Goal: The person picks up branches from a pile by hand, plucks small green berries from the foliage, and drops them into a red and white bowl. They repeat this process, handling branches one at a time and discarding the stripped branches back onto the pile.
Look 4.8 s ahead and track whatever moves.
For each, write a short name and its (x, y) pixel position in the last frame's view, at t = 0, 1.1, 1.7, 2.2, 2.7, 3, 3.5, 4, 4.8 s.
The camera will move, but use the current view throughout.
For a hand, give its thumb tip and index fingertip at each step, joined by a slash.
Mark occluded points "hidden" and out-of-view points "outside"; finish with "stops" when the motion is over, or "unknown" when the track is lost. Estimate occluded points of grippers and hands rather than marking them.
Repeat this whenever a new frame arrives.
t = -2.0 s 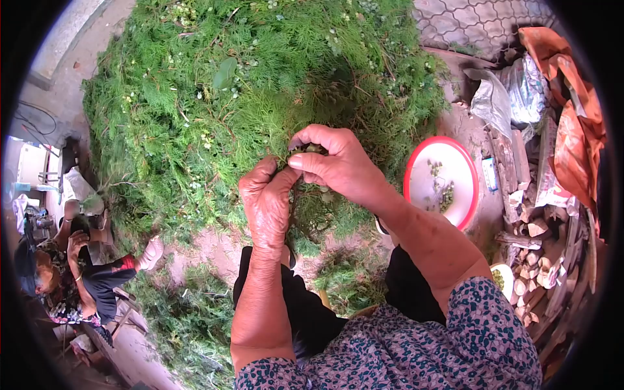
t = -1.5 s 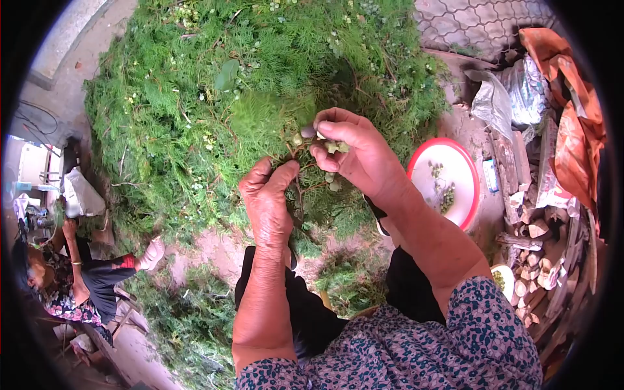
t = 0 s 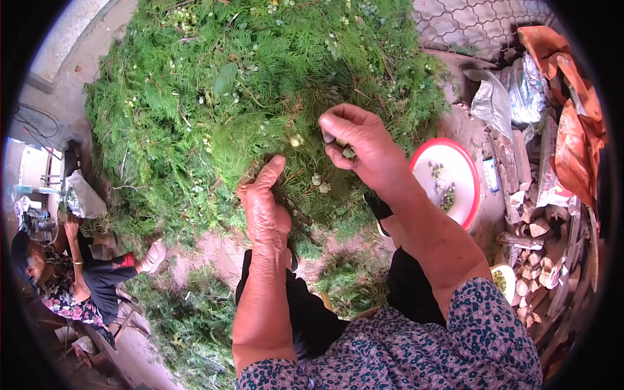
green cypress branch: (285, 164) (292, 169) (297, 172) (284, 176) (306, 172) (332, 169) (344, 160) (354, 156) (330, 158)
handful of small green berries: (344, 150) (331, 165) hidden hidden hidden hidden hidden hidden hidden
left hand: (280, 159)/(275, 153) (300, 166)/(291, 154) (299, 154)/(297, 148) (258, 153)/(261, 153) (266, 152)/(272, 149) (297, 146)/(302, 142) (301, 148)/(307, 141) (348, 174)/(340, 157) (340, 170)/(327, 159)
right hand: (328, 119)/(321, 119) (314, 137)/(313, 151) (313, 153)/(309, 154) (428, 134)/(427, 125) (471, 161)/(470, 161) (414, 136)/(405, 134) (389, 130)/(383, 130) (398, 109)/(388, 110) (386, 133)/(381, 126)

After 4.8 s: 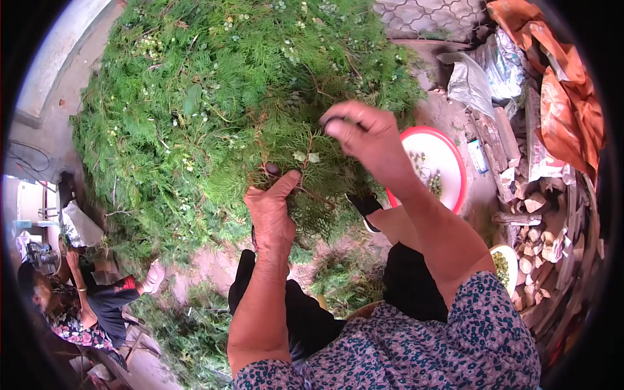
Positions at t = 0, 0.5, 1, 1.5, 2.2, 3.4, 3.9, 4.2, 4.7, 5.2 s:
green cypress branch: (285, 164) (283, 170) (285, 174) (281, 165) (294, 176) (224, 210) hidden hidden hidden hidden
handful of small green berries: hidden (300, 157) (306, 156) (340, 125) hidden hidden hidden hidden hidden hidden
left hand: (296, 173)/(282, 165) (295, 176)/(284, 165) (311, 181)/(299, 165) (286, 172)/(278, 165) (304, 163)/(299, 158) (191, 205)/(191, 204) (181, 379)/(184, 375) (180, 382)/(182, 375) (214, 194)/(215, 187) (182, 203)/(182, 196)
right hand: (331, 131)/(326, 125) (301, 169)/(299, 149) (299, 164)/(300, 153) (346, 112)/(332, 114) (316, 154)/(312, 154) (430, 140)/(426, 136) (400, 131)/(396, 128) (362, 136)/(358, 133) (262, 178)/(265, 184) (201, 157)/(205, 160)

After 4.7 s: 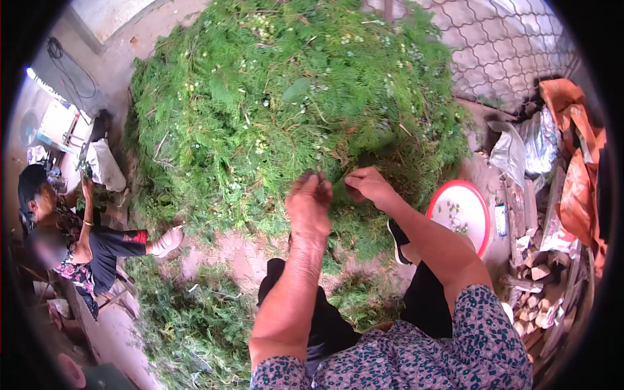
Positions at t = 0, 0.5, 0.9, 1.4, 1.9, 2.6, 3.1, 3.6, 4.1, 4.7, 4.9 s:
green cypress branch with berries: hidden (295, 137) (332, 147) (366, 186) (371, 196) (373, 181) (377, 186) (386, 194) (388, 197) (372, 187) (377, 187)
left hand: (313, 176)/(311, 171) (279, 172)/(278, 167) (291, 163)/(289, 154) (356, 166)/(350, 154) (365, 173)/(364, 164) (364, 168)/(357, 155) (368, 163)/(367, 162) (383, 172)/(382, 176) (389, 172)/(388, 169) (354, 153)/(355, 162) (351, 157)/(353, 170)
right hand: (347, 179)/(345, 186) (290, 142)/(292, 146) (336, 172)/(335, 176) (377, 202)/(378, 191) (390, 187)/(391, 181) (401, 176)/(399, 173) (407, 157)/(407, 154) (393, 174)/(393, 161) (400, 166)/(394, 167) (396, 166)/(395, 181) (388, 171)/(387, 188)

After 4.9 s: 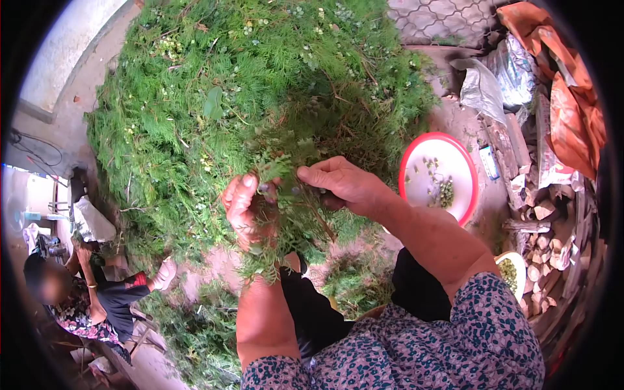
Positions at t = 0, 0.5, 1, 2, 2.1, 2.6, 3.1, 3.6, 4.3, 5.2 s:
green cypress branch with berries: (288, 195) (307, 152) (332, 130) (309, 150) (307, 155) (295, 173) (295, 173) (292, 175) (290, 182) (287, 207)
handful of small green berries: hidden hidden hidden hidden hidden hidden hidden (318, 142) (313, 157) (354, 143)
left hand: (243, 175)/(253, 187) (246, 164)/(254, 173) (326, 213)/(317, 210) (273, 166)/(271, 165) (275, 165)/(271, 167) (274, 166)/(271, 170) (300, 174)/(303, 179) (287, 170)/(292, 171) (293, 175)/(287, 168) (261, 177)/(275, 178)
right hand: (299, 171)/(307, 189) (309, 164)/(312, 171) (335, 124)/(331, 128) (330, 141)/(328, 148) (327, 144)/(325, 152) (307, 149)/(311, 141) (299, 162)/(297, 160) (309, 153)/(302, 143) (315, 144)/(307, 156) (349, 131)/(342, 129)

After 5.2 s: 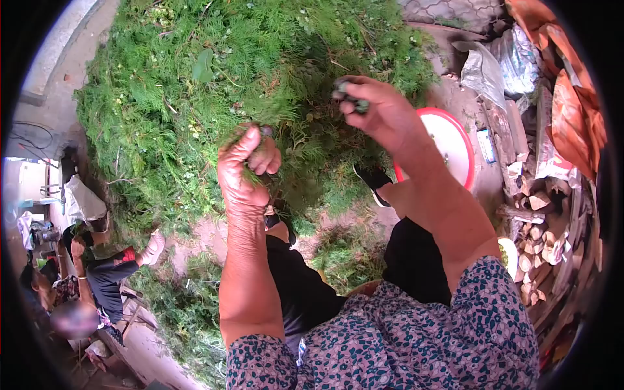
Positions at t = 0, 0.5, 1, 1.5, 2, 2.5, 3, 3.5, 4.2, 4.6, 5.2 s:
green cypress branch with berries: (278, 161) (315, 210) (339, 230) (358, 306) (325, 305) (338, 275) (363, 292) (364, 291) (362, 289) (360, 287) (364, 282)
handful of small green berries: (353, 98) (458, 148) hidden hidden hidden hidden hidden hidden hidden hidden hidden
left hand: (251, 127)/(266, 130) (210, 157)/(231, 159) (185, 185)/(209, 182) (164, 309)/(208, 343) (250, 342)/(262, 333) (321, 291)/(316, 285) (353, 297)/(350, 290) (360, 295)/(359, 286) (358, 290)/(359, 284) (359, 286)/(356, 286) (347, 290)/(346, 288)
right hand: (349, 86)/(341, 84) (452, 138)/(452, 134) (474, 157)/(482, 147) (417, 256)/(372, 274) (345, 282)/(336, 278) (349, 281)/(343, 274) (366, 305)/(368, 283) (388, 285)/(380, 283) (373, 278)/(373, 268) (376, 294)/(372, 283) (437, 220)/(423, 225)

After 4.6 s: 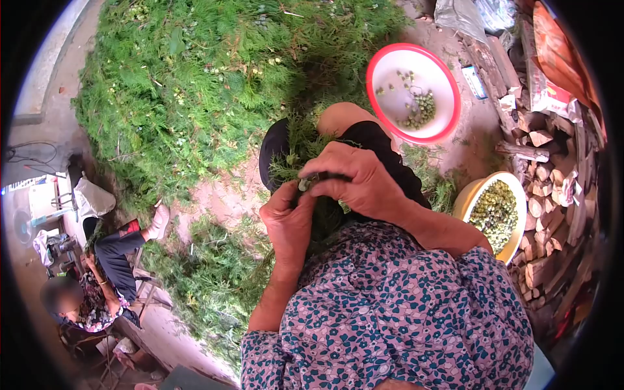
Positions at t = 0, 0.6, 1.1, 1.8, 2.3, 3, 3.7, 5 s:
green cypress branch with berries: (312, 190) (313, 181) (299, 183) (304, 197) (305, 191) (309, 176) (304, 187) (303, 173)
left hand: (311, 189)/(308, 189) (294, 189)/(295, 189) (256, 190)/(251, 189) (290, 186)/(278, 174) (292, 175)/(287, 169) (284, 177)/(283, 165) (301, 190)/(293, 176) (298, 174)/(294, 171)
right hand: (316, 183)/(310, 171) (378, 105)/(367, 115) (446, 95)/(450, 96) (290, 167)/(278, 163) (293, 154)/(291, 152) (372, 99)/(369, 94) (311, 172)/(303, 157) (293, 156)/(294, 146)

